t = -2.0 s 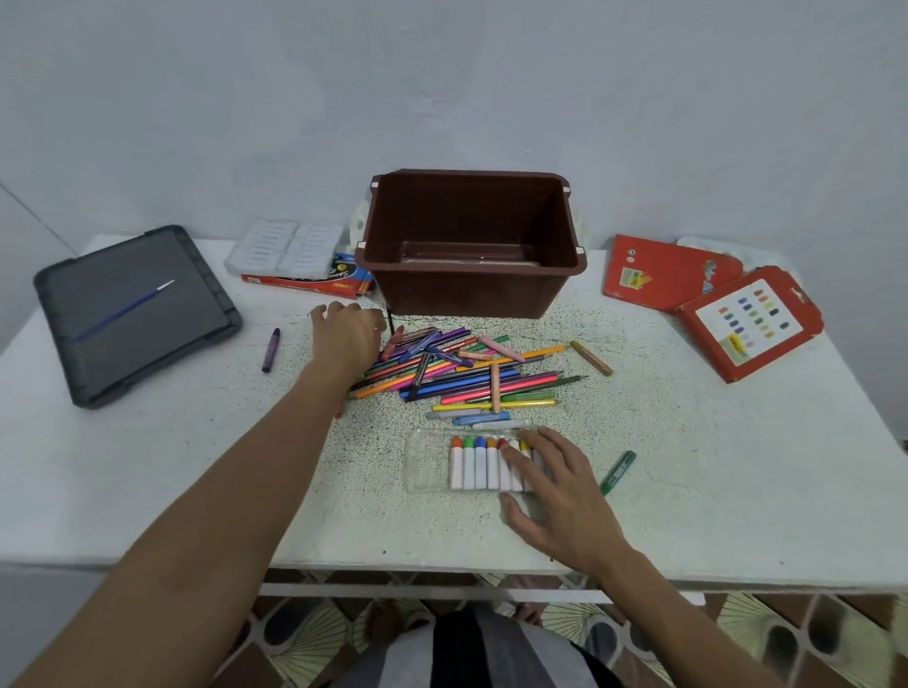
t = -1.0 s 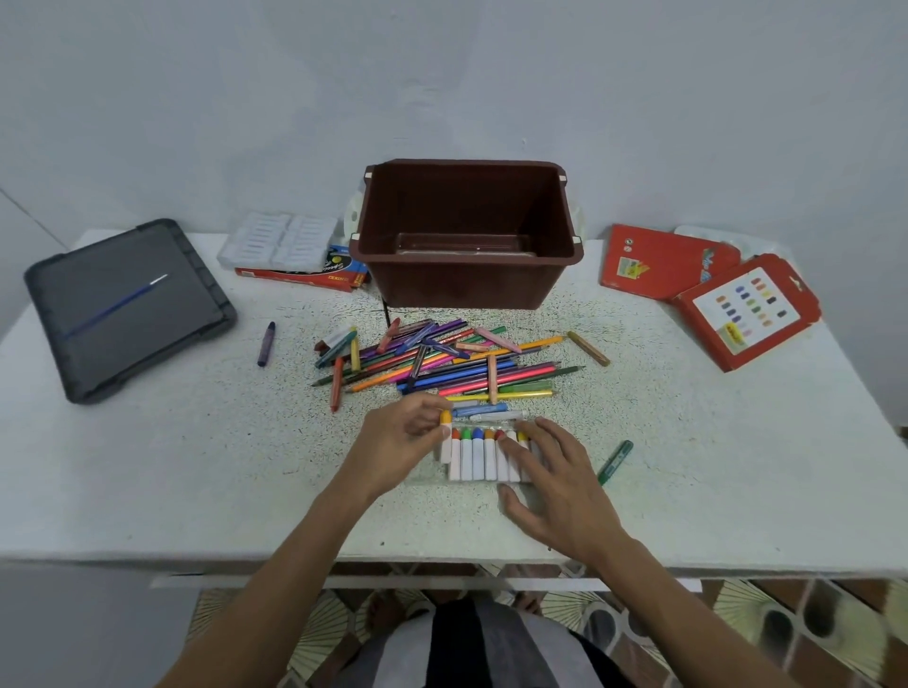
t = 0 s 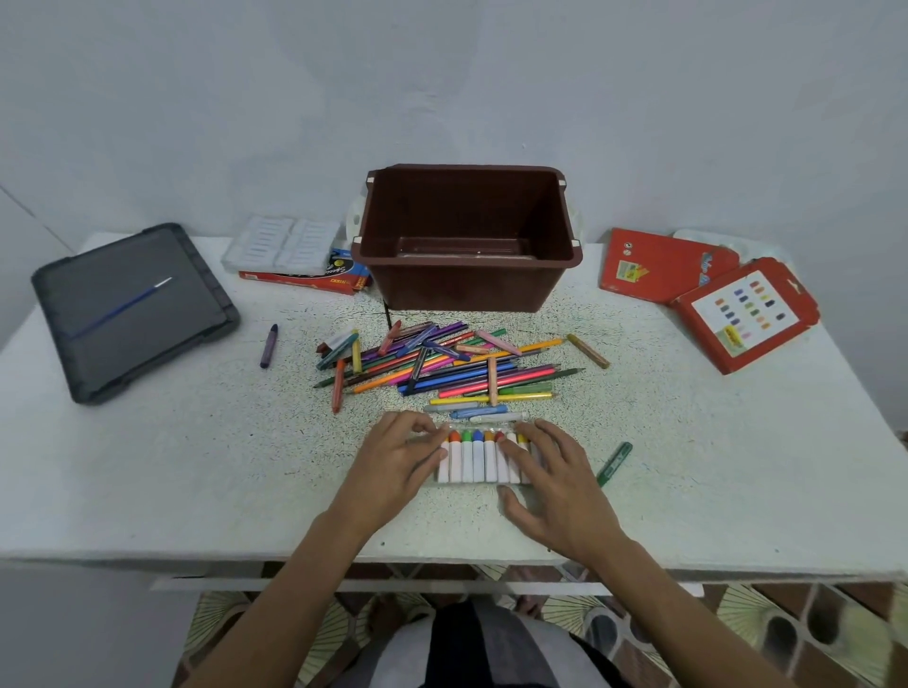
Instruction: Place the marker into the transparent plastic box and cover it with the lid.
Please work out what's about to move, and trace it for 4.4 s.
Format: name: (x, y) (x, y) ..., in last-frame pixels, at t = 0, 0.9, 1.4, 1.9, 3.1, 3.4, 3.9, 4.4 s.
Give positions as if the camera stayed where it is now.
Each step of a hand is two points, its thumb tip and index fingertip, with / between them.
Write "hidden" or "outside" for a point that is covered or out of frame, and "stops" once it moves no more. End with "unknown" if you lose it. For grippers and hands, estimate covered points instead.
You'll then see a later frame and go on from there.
white marker with brown cap: (328, 348) hidden hidden (423, 393) (430, 461) (431, 464) (425, 457) (425, 457)
left hand: (440, 451)/(447, 426) (317, 338)/(320, 348) (333, 317)/(331, 312) (422, 383)/(415, 368) (436, 445)/(434, 429) (432, 444)/(431, 427) (330, 340)/(331, 328) (331, 342)/(329, 352)

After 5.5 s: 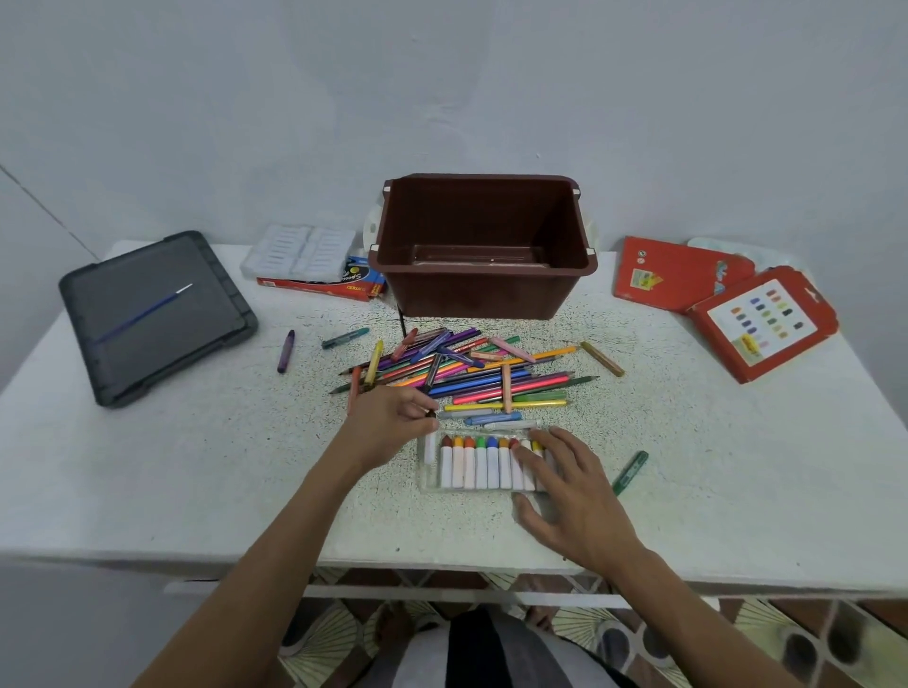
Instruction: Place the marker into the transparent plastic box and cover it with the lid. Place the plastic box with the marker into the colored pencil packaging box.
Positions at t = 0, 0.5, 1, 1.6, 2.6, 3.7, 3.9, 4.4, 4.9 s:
white marker with black cap: (430, 441) (434, 464) (435, 466) hidden (432, 459) stops
left hand: (439, 421)/(438, 407) (440, 443)/(437, 424) (439, 458)/(434, 437) (472, 498)/(464, 441) (497, 507)/(488, 444) (360, 351)/(365, 330) (307, 309)/(309, 295) (272, 273)/(254, 259) (272, 280)/(253, 259)
right hand: (518, 496)/(521, 448) (518, 495)/(521, 448) (518, 494)/(521, 448) (486, 517)/(491, 452) (513, 509)/(533, 443) (400, 389)/(408, 341) (357, 338)/(368, 304) (323, 290)/(341, 272) (315, 289)/(340, 278)

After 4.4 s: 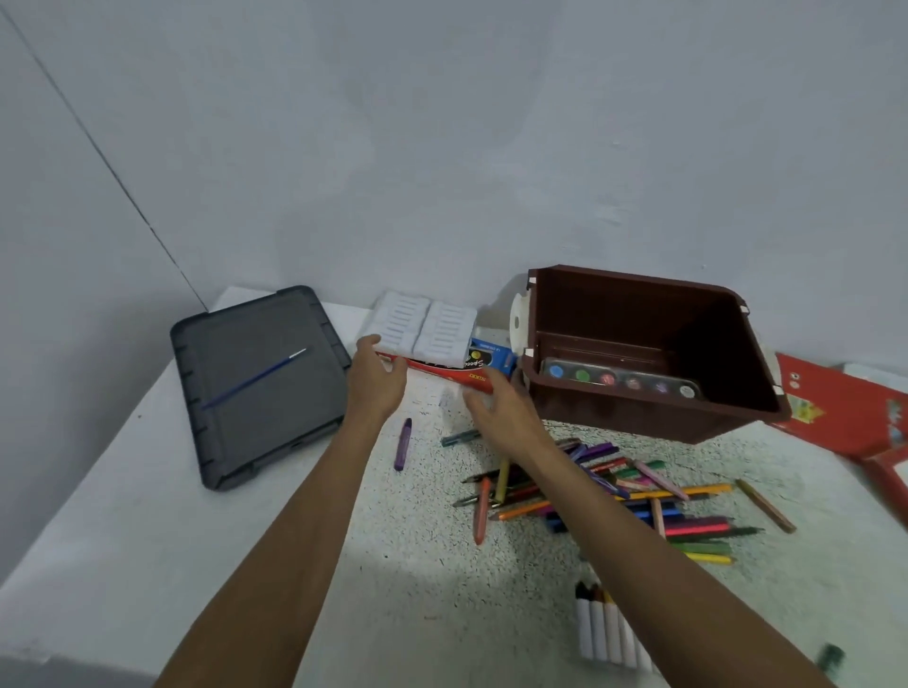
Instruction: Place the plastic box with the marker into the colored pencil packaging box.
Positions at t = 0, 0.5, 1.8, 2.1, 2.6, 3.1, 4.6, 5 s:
transparent plastic marker tray: (624, 636) (624, 636) (624, 636) (624, 636) (624, 636) hidden (639, 624) (635, 624)
red and blue Water Colour packaging box: (444, 367) (441, 372) (584, 502) (659, 565) (677, 630) (666, 627) (536, 581) (530, 582)
left hand: (400, 356)/(379, 335) (401, 364)/(380, 336) (505, 497)/(505, 464) (583, 556)/(582, 523) (598, 590)/(589, 547) (643, 645)/(614, 570) (566, 654)/(563, 535) (563, 659)/(557, 539)
right hand: (462, 388)/(474, 363) (454, 386)/(470, 369) (679, 532)/(691, 480) (767, 611)/(782, 555) (804, 649)/(798, 626) (778, 642)/(766, 612) outside/(669, 599) outside/(653, 605)

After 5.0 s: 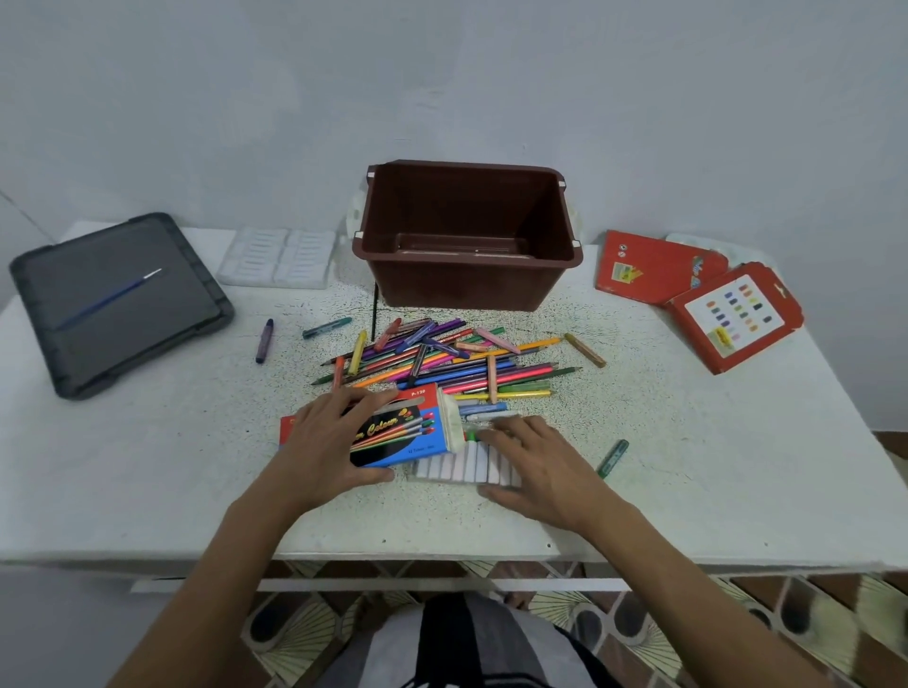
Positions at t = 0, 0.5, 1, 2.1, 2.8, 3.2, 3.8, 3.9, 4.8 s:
white marker with yellow-orange cap: hidden (501, 444) (536, 430) hidden hidden hidden hidden hidden hidden
white marker with brown cap: hidden (489, 444) (523, 427) hidden hidden hidden hidden hidden hidden
transparent plastic marker tray: (478, 457) (536, 445) (566, 436) (524, 476) (506, 456) (501, 458) hidden hidden hidden
red and blue Water Colour packaging box: (373, 428) (383, 435) (395, 442) (423, 464) (409, 456) (416, 455) stops
left hand: (395, 476)/(390, 388) (408, 476)/(405, 392) (422, 484)/(428, 395) (444, 505)/(457, 420) (444, 495)/(437, 418) (452, 497)/(447, 423) (454, 496)/(451, 421) (455, 495)/(451, 420) (462, 490)/(459, 415)
right hand: (480, 486)/(478, 431) (538, 472)/(529, 421) (577, 470)/(570, 413) (517, 506)/(514, 447) (543, 451)/(541, 430) (516, 447)/(509, 431) (503, 458)/(487, 425) (510, 455)/(494, 424) (503, 443)/(498, 435)

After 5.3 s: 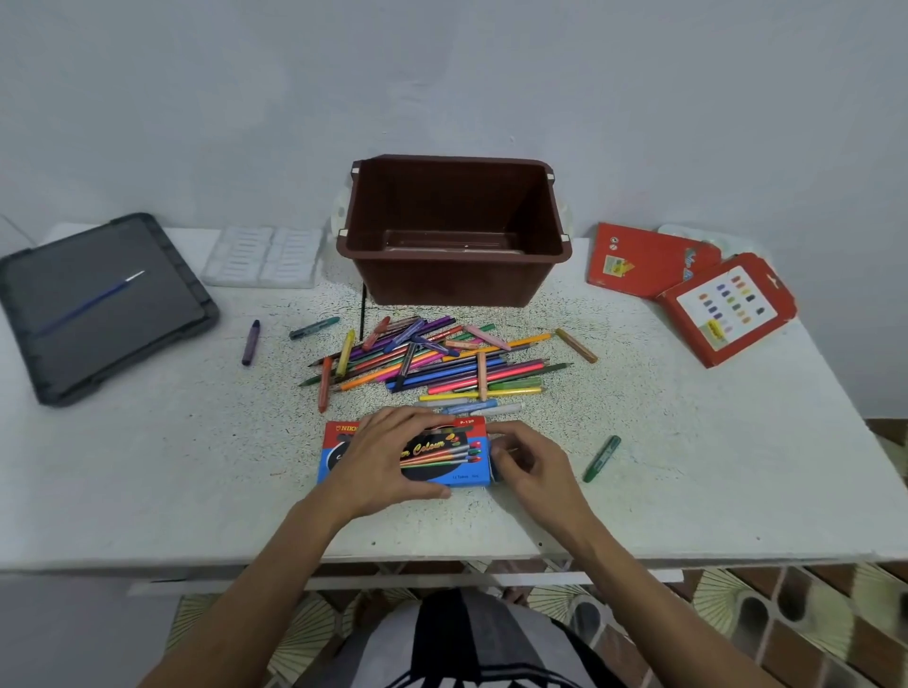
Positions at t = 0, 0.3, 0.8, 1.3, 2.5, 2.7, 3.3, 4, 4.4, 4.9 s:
red and blue Water Colour packaging box: (407, 452) (405, 452) (405, 451) (408, 453) (409, 458) (408, 458) (424, 455) (453, 355) (460, 246) (456, 175)
left hand: (452, 489)/(451, 414) (450, 490)/(450, 412) (449, 490)/(448, 414) (452, 490)/(450, 417) (359, 428)/(344, 414) (361, 423)/(344, 412) (366, 423)/(347, 424) (384, 336)/(378, 326) (385, 236)/(384, 223) (399, 169)/(394, 177)
right hand: (498, 449)/(480, 432) (494, 449)/(482, 431) (489, 448)/(478, 427) (494, 438)/(483, 437) (483, 437)/(482, 439) (483, 437)/(480, 439) (501, 432)/(499, 435) (541, 335)/(539, 337) (549, 241)/(541, 243) (523, 177)/(522, 193)

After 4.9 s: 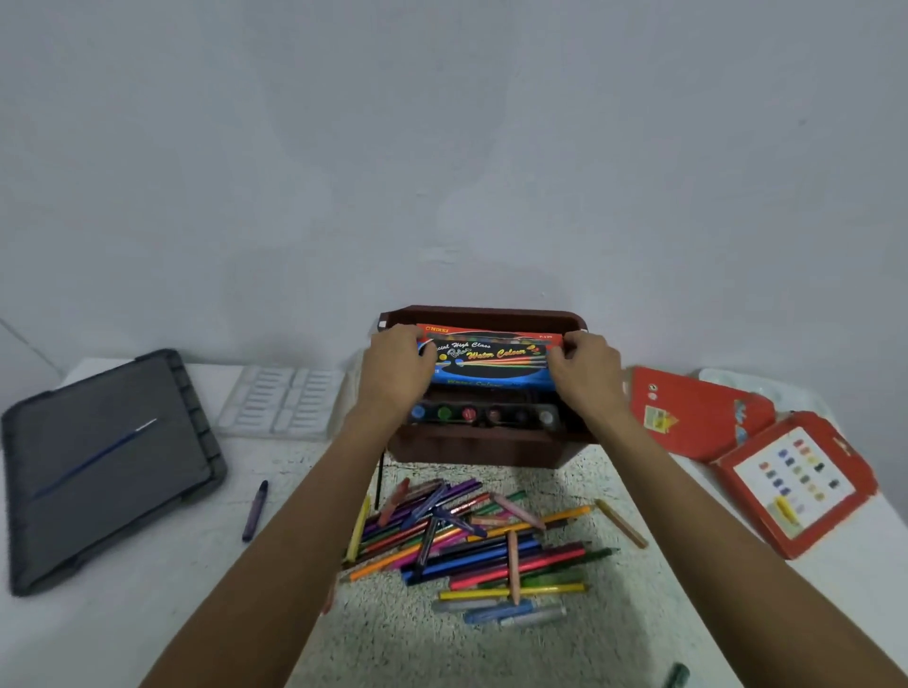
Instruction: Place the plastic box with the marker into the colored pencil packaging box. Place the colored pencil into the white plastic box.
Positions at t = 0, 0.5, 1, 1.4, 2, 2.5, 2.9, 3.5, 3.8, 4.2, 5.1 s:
red and blue Water Colour packaging box: (490, 357) (479, 373) (479, 380) (469, 382) (398, 397) stops
white ridged plastic tray: (282, 401) (282, 401) (282, 401) (282, 401) (282, 401) (282, 401) (275, 402) (245, 374) (289, 405) (424, 464) outside
left hand: (428, 336)/(422, 339) (422, 371)/(431, 372) (426, 388)/(431, 377) (453, 359)/(447, 347) (299, 361)/(310, 355) (239, 419)/(240, 402) (240, 421)/(245, 401) (149, 403)/(177, 387) (164, 421)/(197, 404) (335, 466)/(323, 426) outside/(466, 638)
right hand: (558, 345)/(556, 358) (526, 375)/(527, 377) (523, 390)/(526, 386) (514, 386)/(514, 379) (389, 366)/(386, 342) (273, 418)/(288, 393) (294, 427)/(313, 396) (293, 414)/(286, 378) (360, 436)/(357, 416) (508, 522)/(498, 498) outside

